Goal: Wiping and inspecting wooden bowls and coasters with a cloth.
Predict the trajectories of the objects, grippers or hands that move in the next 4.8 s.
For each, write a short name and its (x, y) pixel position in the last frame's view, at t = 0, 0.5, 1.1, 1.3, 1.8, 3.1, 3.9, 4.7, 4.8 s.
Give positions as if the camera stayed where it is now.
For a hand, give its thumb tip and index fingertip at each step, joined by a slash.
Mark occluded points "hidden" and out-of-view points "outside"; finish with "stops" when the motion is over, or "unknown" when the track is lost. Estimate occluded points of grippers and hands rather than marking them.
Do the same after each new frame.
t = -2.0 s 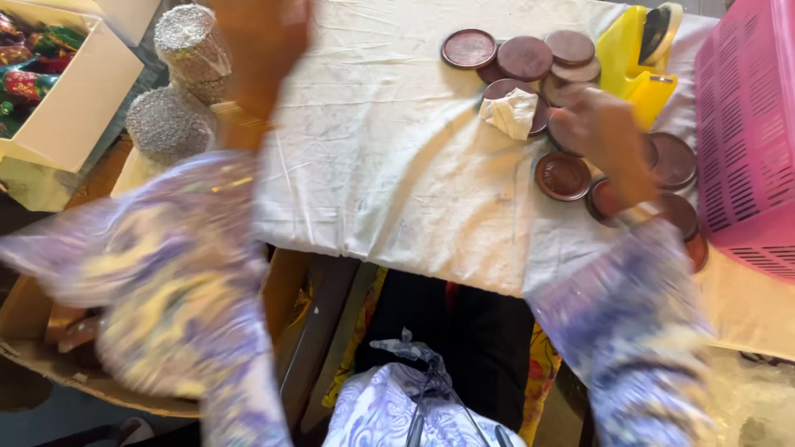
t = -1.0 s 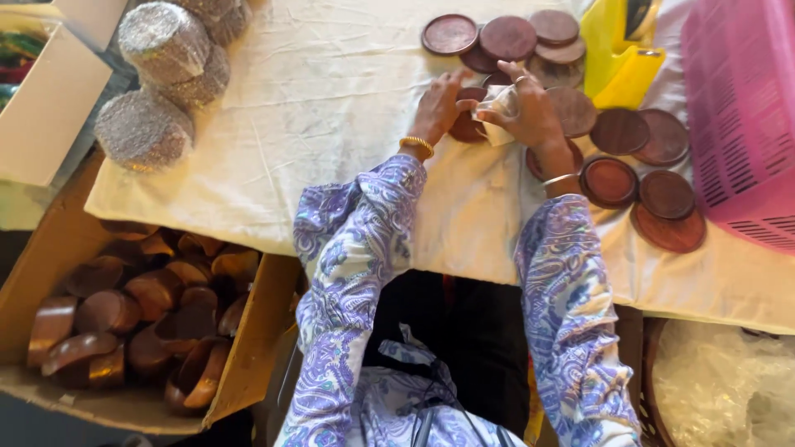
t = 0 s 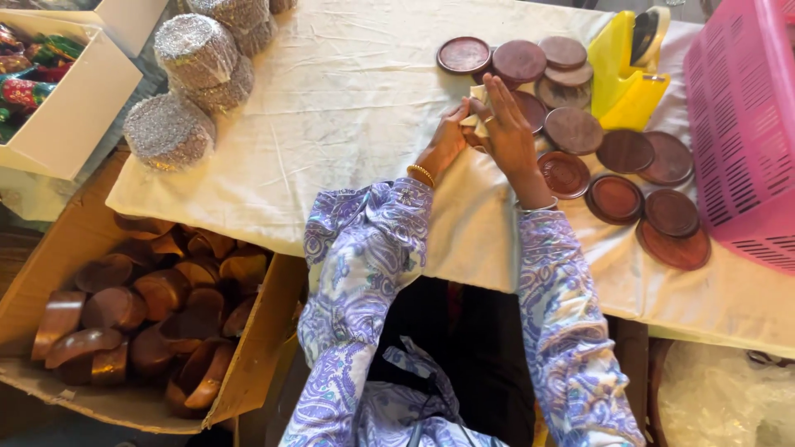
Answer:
small white cloth: (477, 109) (501, 104) (471, 89) (480, 89) (491, 97) (494, 104) (481, 102) (478, 92) (466, 92)
round reddish-brown wooden coaster: (476, 127) (485, 96) (483, 95) (483, 97) (483, 103) (491, 120) (467, 17) (473, 99) (494, 100)
left hand: (464, 98)/(482, 104) (458, 101)/(469, 107) (455, 117)/(461, 105) (458, 120)/(464, 104) (450, 107)/(459, 99) (469, 110)/(483, 104) (458, 28)/(454, 7) (440, 104)/(457, 106) (439, 105)/(461, 102)
right hand: (464, 127)/(476, 91) (490, 120)/(509, 104) (470, 116)/(471, 94) (476, 115)/(473, 87) (488, 124)/(483, 92) (491, 119)/(498, 85) (493, 112)/(495, 87) (472, 129)/(465, 96) (471, 137)/(461, 102)

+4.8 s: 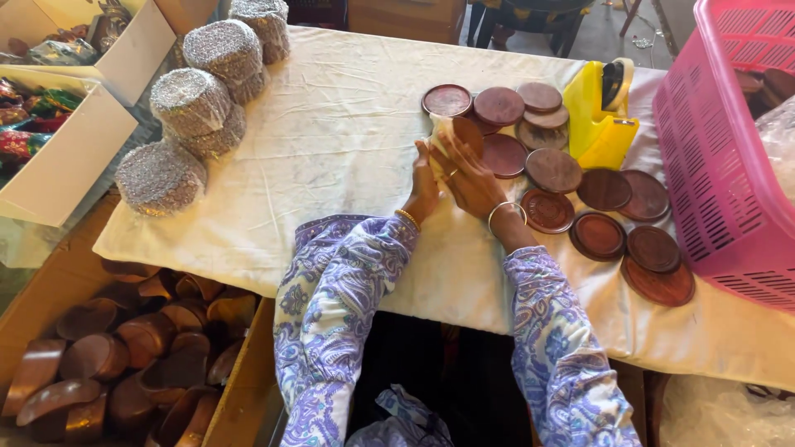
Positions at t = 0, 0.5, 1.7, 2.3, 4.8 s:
small white cloth: (441, 130) (450, 135) (473, 152) (488, 159) (510, 163)
round reddish-brown wooden coaster: (461, 140) (461, 149) (448, 149) (423, 133) (464, 211)
left hand: (419, 141)/(441, 137) (434, 139)/(455, 146) (439, 135)/(440, 130) (425, 123)/(414, 118) (341, 390)/(322, 367)
right hand: (449, 171)/(438, 139) (450, 173)/(439, 140) (470, 146)/(472, 138) (442, 179)/(455, 155) outside/(576, 446)

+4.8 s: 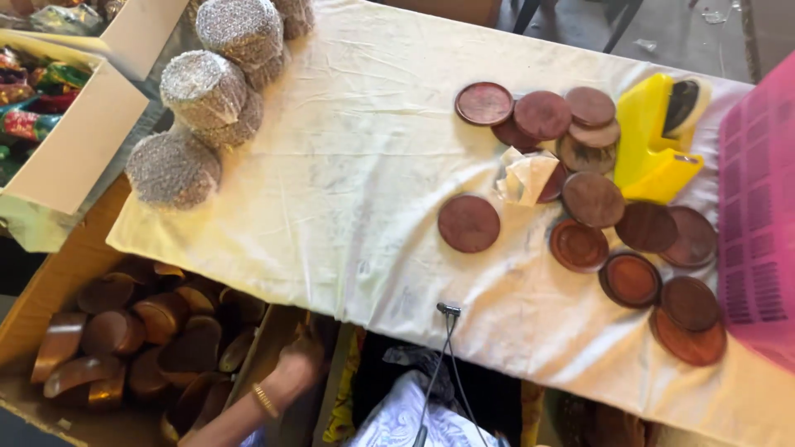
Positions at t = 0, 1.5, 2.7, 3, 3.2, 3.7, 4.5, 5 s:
small white cloth: (525, 175) (525, 175) (489, 166) (487, 156) (505, 153) (461, 130) (535, 122) (464, 135)
round reddish-brown wooden coaster: (468, 223) (468, 223) (435, 209) (435, 192) (424, 153) (438, 163) (471, 143) (456, 147)
left hand: (328, 364)/(311, 341) outside (448, 214)/(441, 173) (450, 162)/(435, 167) (412, 136)/(431, 143) (423, 154)/(437, 160) (421, 137)/(448, 138) (435, 124)/(461, 129)
right hand: outside/(551, 431) (650, 119)/(662, 111) (501, 145)/(503, 141) (547, 121)/(515, 116) (518, 144)/(539, 131) (496, 160)/(516, 133) (471, 143)/(472, 111) (461, 149)/(461, 117)

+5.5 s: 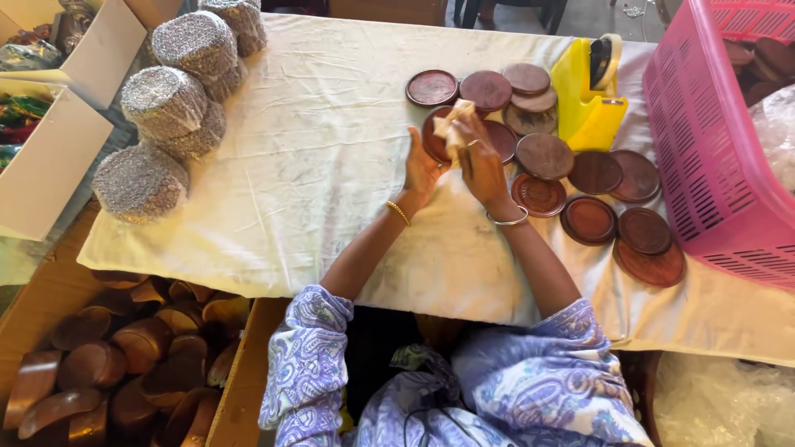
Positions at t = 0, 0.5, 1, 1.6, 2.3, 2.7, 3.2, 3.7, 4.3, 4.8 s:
small white cloth: (456, 128) (444, 130) (447, 136) (437, 130) (482, 129) (479, 135) (466, 144) (483, 130) (456, 149) (484, 132)
round reddish-brown wooden coaster: (443, 135) (443, 128) (436, 131) (456, 132) (465, 149) (462, 155) (456, 158) (462, 152) (454, 163) (463, 152)
left hand: (412, 129)/(446, 126) (412, 125)/(445, 119) (405, 123)/(440, 118) (413, 128)/(446, 125) (470, 157)/(466, 133) (470, 161)/(464, 140) (466, 159)/(460, 144) (466, 161)/(462, 148) (459, 165)/(454, 160) (467, 163)/(462, 142)
right hand: (465, 143)/(460, 116) (448, 153)/(444, 122) (451, 151)/(449, 123) (440, 172)/(428, 140) (488, 137)/(487, 121) (480, 142)/(480, 120) (480, 145)/(483, 120) (486, 139)/(485, 122) (463, 152)/(460, 130) (487, 137)/(489, 127)

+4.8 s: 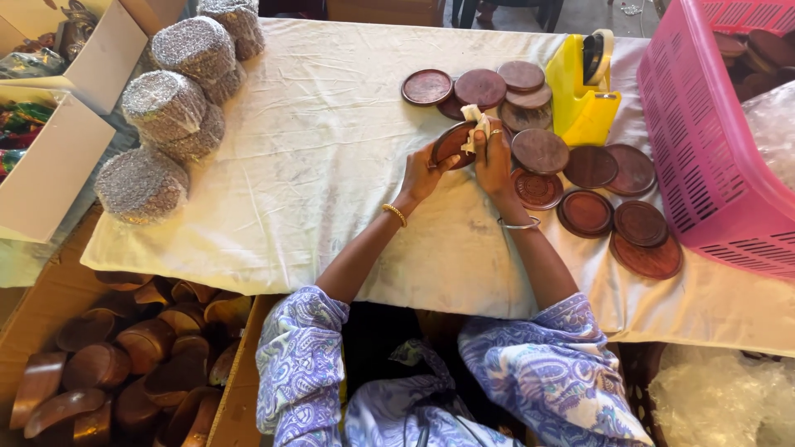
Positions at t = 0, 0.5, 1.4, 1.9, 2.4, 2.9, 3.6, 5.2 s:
small white cloth: (476, 125) (443, 151) (439, 147) (468, 124) (444, 144) (477, 122) (478, 127) (430, 158)
round reddish-brown wooden coaster: (455, 145) (442, 163) (445, 159) (444, 142) (438, 156) (449, 130) (449, 131) (450, 147)
left hand: (459, 156)/(454, 135) (451, 161)/(447, 155) (447, 161)/(447, 157) (452, 153)/(447, 152) (446, 159)/(443, 148) (438, 132)/(431, 127) (438, 140)/(432, 125) outside
right hand: (479, 130)/(481, 120) (454, 151)/(445, 133) (453, 151)/(442, 126) (471, 130)/(472, 117) (454, 148)/(443, 134) (475, 129)/(479, 127) (475, 133)/(479, 122) (444, 155)/(433, 142)

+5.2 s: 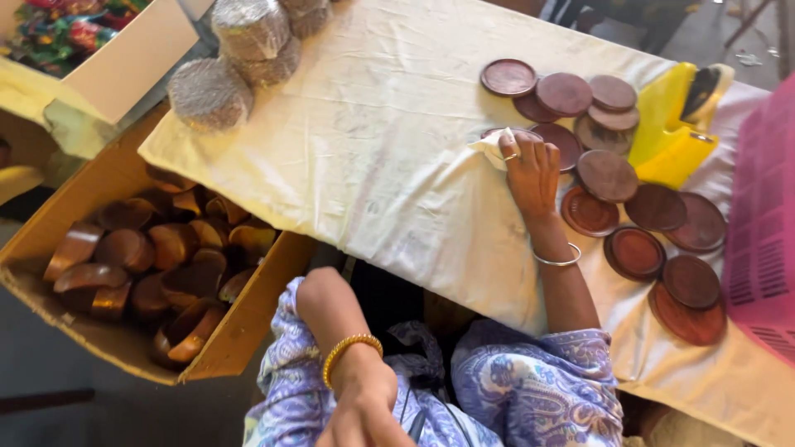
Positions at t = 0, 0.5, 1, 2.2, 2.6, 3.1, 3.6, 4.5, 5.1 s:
small white cloth: (494, 148) (498, 154) (514, 149) (515, 158) (509, 152) (507, 152) (505, 153) (576, 118) (512, 82)
dark wooden bowl with notched side: hidden hidden hidden hidden (183, 237) (397, 109) (401, 112) (507, 136) (505, 138)
left hand: (377, 445)/outside outside outside (241, 245)/(234, 248) (198, 208)/(184, 216) (420, 143)/(395, 140) (434, 140)/(418, 121) (480, 109)/(490, 130) (483, 128)/(502, 132)
right hand: (510, 149)/(503, 133) (515, 158)/(507, 140) (530, 164)/(523, 146) (529, 176)/(523, 148) (522, 168)/(515, 142) (519, 169)/(518, 140) (514, 173)/(515, 141) (572, 139)/(598, 104) (522, 84)/(533, 78)

